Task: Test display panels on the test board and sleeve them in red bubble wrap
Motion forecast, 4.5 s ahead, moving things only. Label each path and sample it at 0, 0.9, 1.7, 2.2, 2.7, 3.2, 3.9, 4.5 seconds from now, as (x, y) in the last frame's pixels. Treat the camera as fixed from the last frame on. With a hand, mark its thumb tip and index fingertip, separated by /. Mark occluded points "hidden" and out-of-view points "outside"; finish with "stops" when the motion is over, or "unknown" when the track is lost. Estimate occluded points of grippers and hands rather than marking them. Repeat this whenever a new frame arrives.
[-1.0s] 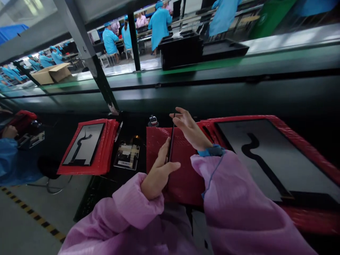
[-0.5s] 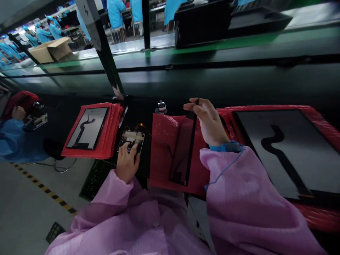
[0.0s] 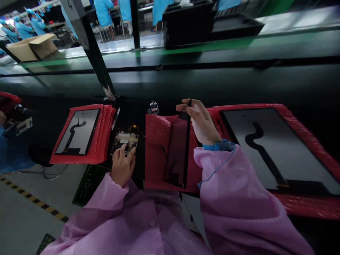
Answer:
display panel with black flex cable: (179, 149) (169, 146) (169, 141) (164, 137) (161, 132) (162, 129) (165, 133) (168, 134)
red bubble wrap sleeve: (169, 152) (169, 152) (169, 152) (169, 152) (169, 152) (169, 152) (169, 152) (168, 140)
left hand: (132, 156)/(134, 148) (141, 154)/(148, 148) (149, 133)/(151, 132) (141, 124)/(142, 125) (139, 125)/(141, 127) (141, 124)/(141, 127) (138, 122)/(135, 125) (156, 164)/(160, 151)
right hand: (185, 106)/(183, 102) (184, 140)/(185, 132) (147, 138)/(150, 129) (142, 130)/(142, 131) (137, 128)/(141, 131) (140, 126)/(143, 130) (142, 126)/(145, 130) (180, 106)/(174, 111)

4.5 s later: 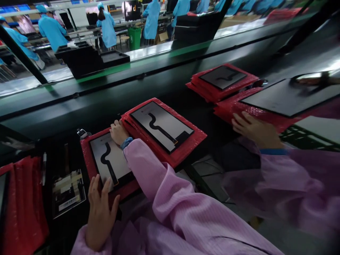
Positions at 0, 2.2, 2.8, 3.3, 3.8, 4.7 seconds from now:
display panel with black flex cable: (110, 157) outside stops
red bubble wrap sleeve: (110, 164) outside stops
right hand: (110, 129)/(108, 133) (82, 140)/(77, 129) (82, 140)/(77, 131) (86, 140)/(83, 130) (95, 140)/(87, 129) (93, 142)/(90, 130)

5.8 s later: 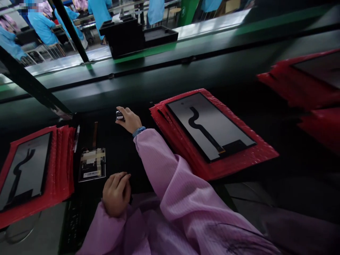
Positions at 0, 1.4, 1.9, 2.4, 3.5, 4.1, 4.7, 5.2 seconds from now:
display panel with black flex cable: (209, 126) (204, 124) (178, 132) (134, 164) (136, 157) (133, 157) (132, 157) (128, 158)
red bubble wrap sleeve: (214, 132) (211, 129) (185, 140) (139, 169) (137, 164) (134, 161) stops
test board's orange ribbon cable: (95, 135) (95, 135) (95, 135) (95, 135) hidden hidden (98, 125) (105, 131)
left hand: (125, 179)/(131, 175) (175, 140)/(176, 143) (150, 146)/(156, 136) (115, 191)/(109, 177) (103, 136)/(97, 127) (101, 134)/(94, 123) (100, 124)/(98, 122) (110, 131)/(111, 130)

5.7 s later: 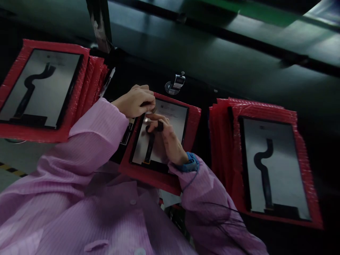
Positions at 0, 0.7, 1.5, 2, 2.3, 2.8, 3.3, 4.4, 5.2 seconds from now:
display panel with black flex cable: (161, 135) (160, 135) (160, 135) (160, 134) (160, 134) (160, 135) (159, 136) (159, 136) (157, 128)
test board's orange ribbon cable: (149, 112) (152, 117) (152, 119) (152, 119) (152, 119) (151, 117) (142, 114) stops
left hand: (151, 109)/(148, 112) (154, 117)/(147, 121) (153, 118)/(148, 121) (154, 118)/(149, 122) (155, 119)/(147, 121) (157, 120)/(151, 123) (155, 90)/(155, 93) (120, 141)/(128, 131) (131, 133)/(135, 141)
right hand: (169, 124)/(148, 134) (158, 122)/(156, 129) (157, 122)/(157, 130) (157, 122)/(156, 130) (157, 121)/(156, 130) (157, 121)/(156, 127) (176, 115)/(166, 112) (192, 127)/(190, 124) (188, 188)/(190, 146)

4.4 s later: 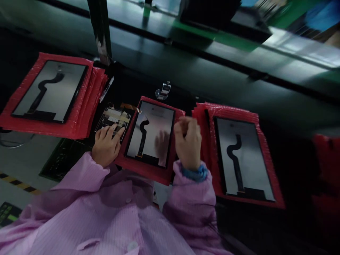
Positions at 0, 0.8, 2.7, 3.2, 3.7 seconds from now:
display panel with black flex cable: (150, 134) (149, 124) hidden (149, 114) (149, 118)
left hand: (117, 139)/(125, 130) (127, 127)/(131, 137) unknown
right hand: (176, 125)/(176, 122) (167, 159)/(170, 132) (121, 120)/(142, 88) (140, 124)/(145, 112) (206, 77)/(198, 90)

